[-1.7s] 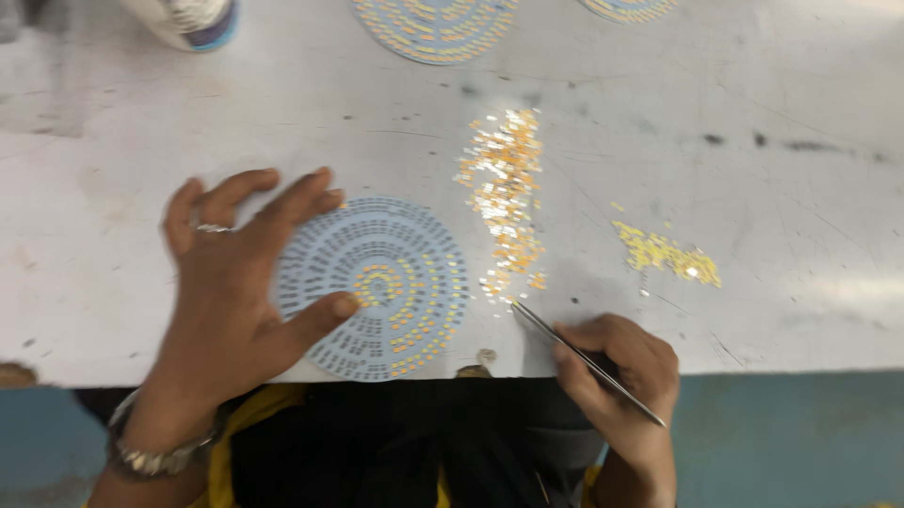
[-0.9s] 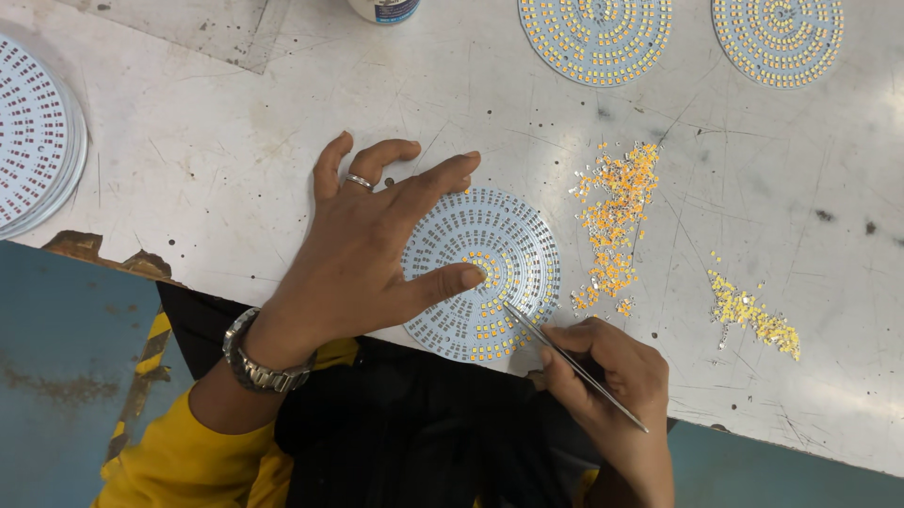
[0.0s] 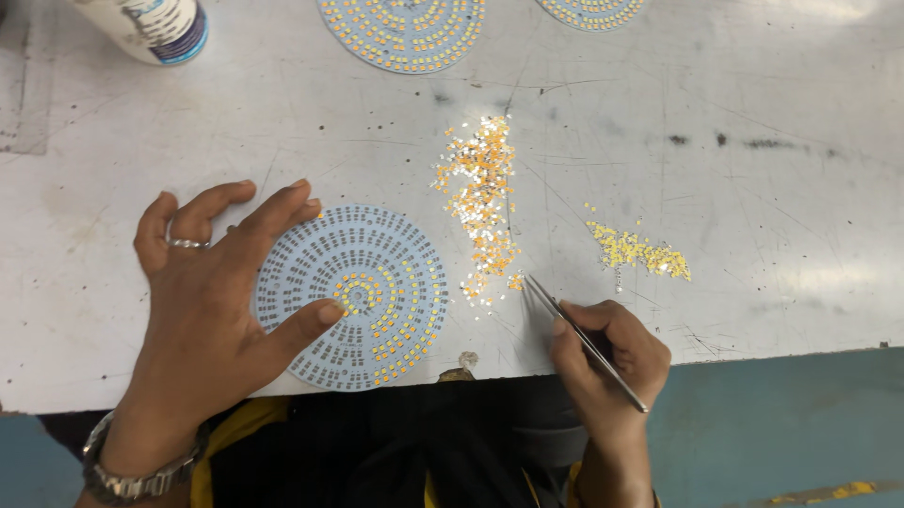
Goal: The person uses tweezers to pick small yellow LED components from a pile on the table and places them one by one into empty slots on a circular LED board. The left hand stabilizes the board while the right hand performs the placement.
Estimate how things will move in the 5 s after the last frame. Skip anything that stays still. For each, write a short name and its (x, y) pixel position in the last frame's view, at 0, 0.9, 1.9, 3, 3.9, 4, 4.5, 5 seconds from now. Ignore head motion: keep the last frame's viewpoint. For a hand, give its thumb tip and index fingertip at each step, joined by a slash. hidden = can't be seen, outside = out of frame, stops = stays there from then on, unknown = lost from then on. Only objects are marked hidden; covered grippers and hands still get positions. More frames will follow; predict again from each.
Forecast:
metal tweezers: (586, 344) (595, 342) (557, 344) (515, 352) (615, 350) (608, 355) (618, 353) (578, 357)
partly filled circular LED board: (352, 296) (356, 295) (374, 300) (372, 300) (371, 302) stops
left hand: (347, 305)/(296, 188) (354, 303)/(309, 190) (366, 293)/(341, 184) (372, 292)/(343, 178) (349, 274)/(332, 181) (346, 272)/(331, 182) (334, 280)/(321, 191) (333, 282)/(318, 196)
right hand: (560, 322)/(568, 313) (569, 321)/(576, 312) (526, 343)/(528, 325) (480, 343)/(488, 328) (585, 332)/(595, 320) (582, 337)/(590, 326) (589, 329)/(598, 318) (545, 339)/(560, 328)

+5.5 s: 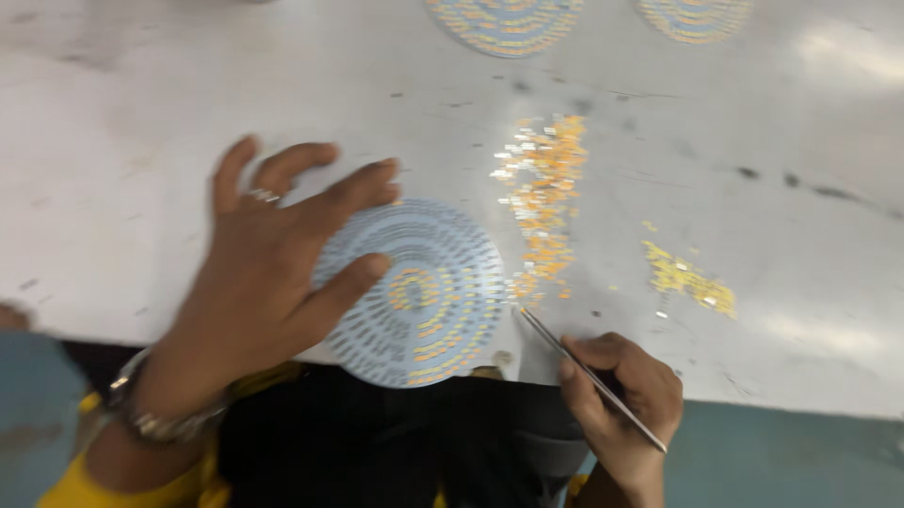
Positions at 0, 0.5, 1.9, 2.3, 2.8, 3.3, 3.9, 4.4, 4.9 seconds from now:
metal tweezers: (593, 380) (518, 372) (603, 380) (593, 375) (550, 362) (541, 361) (598, 364) (568, 415) (572, 392)
left hand: (385, 259)/(384, 165) (402, 255)/(400, 158) (385, 262)/(385, 168) (382, 264)/(378, 171) (394, 258)/(391, 160) (396, 256)/(393, 160) (385, 277)/(380, 171) (398, 274)/(389, 161) (406, 273)/(395, 160)
right hand: (560, 356)/(572, 346) (487, 350)/(501, 339) (575, 354)/(586, 346) (563, 354)/(578, 346) (516, 349)/(529, 339) (511, 353)/(520, 335) (569, 342)/(582, 334) (538, 378)/(552, 377) (535, 378)/(549, 364)

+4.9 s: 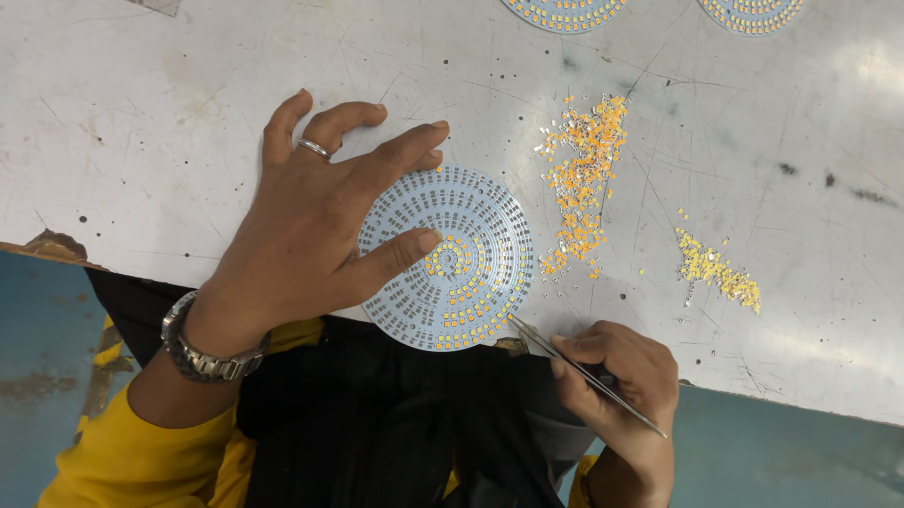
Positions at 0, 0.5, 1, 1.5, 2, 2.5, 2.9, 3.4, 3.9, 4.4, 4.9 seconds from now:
metal tweezers: (588, 375) (619, 349) (606, 354) (602, 349) (600, 351) (567, 371) (576, 366) (597, 341) (597, 342) (600, 348) (719, 313)
partly filled circular LED board: (445, 258) (437, 262) (437, 261) (439, 261) (441, 261) (444, 259) (442, 260) (438, 262) (438, 262) (442, 260) (425, 265)
left hand: (438, 242)/(437, 130) (426, 246)/(426, 135) (425, 246)/(424, 137) (428, 247)/(427, 139) (428, 247)/(431, 138) (437, 244)/(435, 132) (432, 246)/(433, 131) (425, 246)/(424, 141) (426, 247)/(425, 139) (428, 246)/(429, 137) (403, 245)/(408, 149)
right hand: (551, 359)/(567, 347) (587, 332)/(596, 321) (572, 336)/(585, 327) (570, 334)/(586, 322) (568, 336)/(584, 327) (531, 351)/(547, 341) (543, 348)/(556, 336) (566, 326)/(580, 311) (567, 326)/(580, 311) (576, 341)/(579, 327) (736, 321)/(716, 328)

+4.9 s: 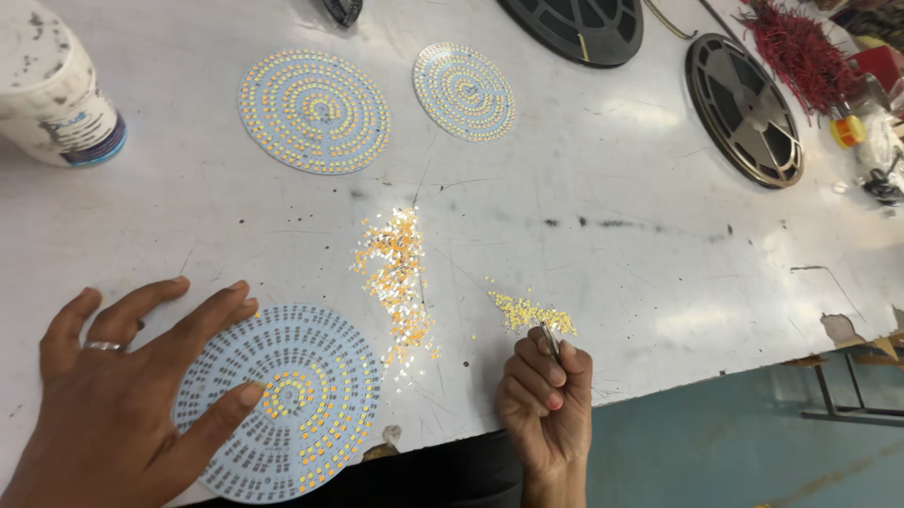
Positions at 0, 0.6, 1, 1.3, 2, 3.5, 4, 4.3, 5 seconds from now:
metal tweezers: (552, 343) (522, 428) (458, 404) (513, 422) (511, 441) (462, 414) (442, 404) (516, 411) (504, 402)
partly filled circular LED board: (282, 398) (287, 394) (297, 383) (289, 390) (282, 398) (293, 389) (293, 389) (290, 391) (281, 399)
left hand: (253, 387)/(235, 293) (274, 385)/(253, 288) (284, 361)/(259, 268) (266, 373)/(251, 282) (251, 380)/(230, 288) (276, 374)/(250, 275) (279, 371)/(255, 276) (268, 377)/(248, 286) (248, 380)/(228, 291)
right hand: (566, 344)/(554, 356) (496, 415)/(507, 408) (424, 390)/(434, 378) (483, 403)/(492, 392) (482, 421)/(496, 413) (417, 416)/(420, 395) (414, 413)/(415, 389) (482, 401)/(487, 386) (477, 389)/(484, 379)

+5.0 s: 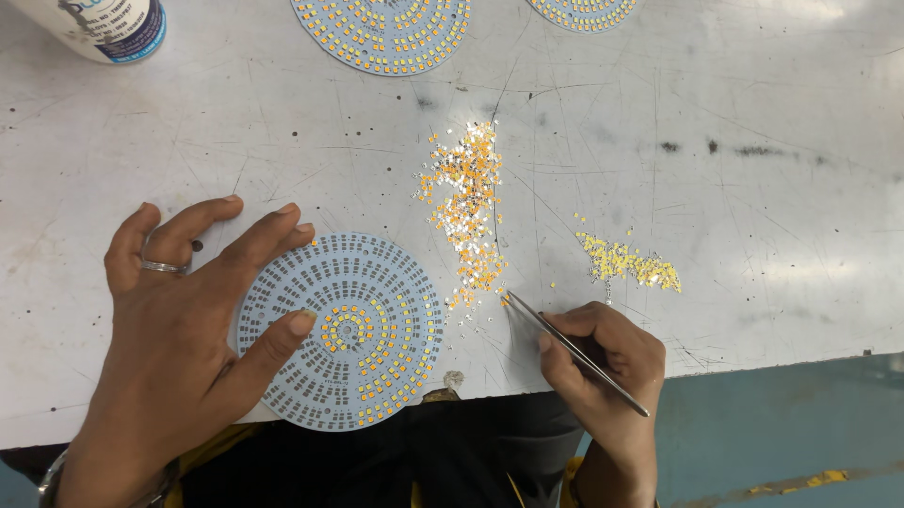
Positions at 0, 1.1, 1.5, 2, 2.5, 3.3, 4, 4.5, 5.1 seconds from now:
metal tweezers: (578, 353) (565, 355) (525, 378) (526, 368) (584, 359) (589, 344) (541, 358) (531, 334) (585, 344)
left hand: (308, 308)/(286, 213) (319, 307)/(295, 208) (334, 304)/(304, 195) (334, 302)/(306, 198) (318, 307)/(293, 207) (317, 306)/(294, 207) (335, 304)/(305, 196) (337, 301)/(309, 197) (322, 304)/(299, 201)
right hand: (547, 335)/(557, 325) (536, 349)/(547, 332) (493, 374)/(498, 357) (496, 369)/(500, 348) (561, 344)/(570, 338) (555, 328)/(567, 314) (503, 359)/(507, 339) (500, 339)/(500, 322) (557, 337)/(562, 324)

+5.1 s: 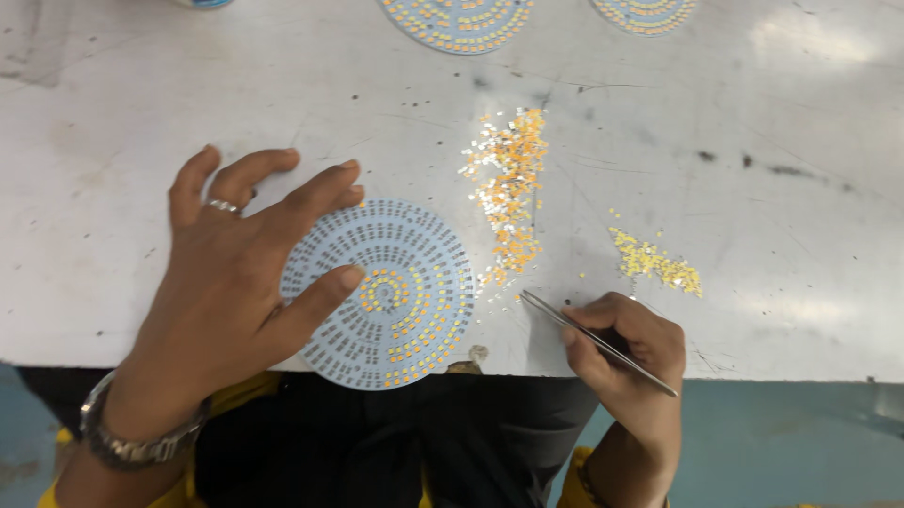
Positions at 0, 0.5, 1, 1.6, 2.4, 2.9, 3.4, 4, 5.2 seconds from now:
metal tweezers: (599, 343) (593, 351) (590, 355) (564, 363) (599, 336) (603, 357) (600, 354) (561, 347) (588, 386)
right hand: (571, 333)/(578, 321) (556, 339)/(569, 326) (556, 344)/(568, 330) (526, 357)/(536, 341) (564, 325)/(571, 314) (573, 344)/(584, 330) (568, 344)/(580, 331) (527, 348)/(525, 329) (553, 373)/(570, 358)

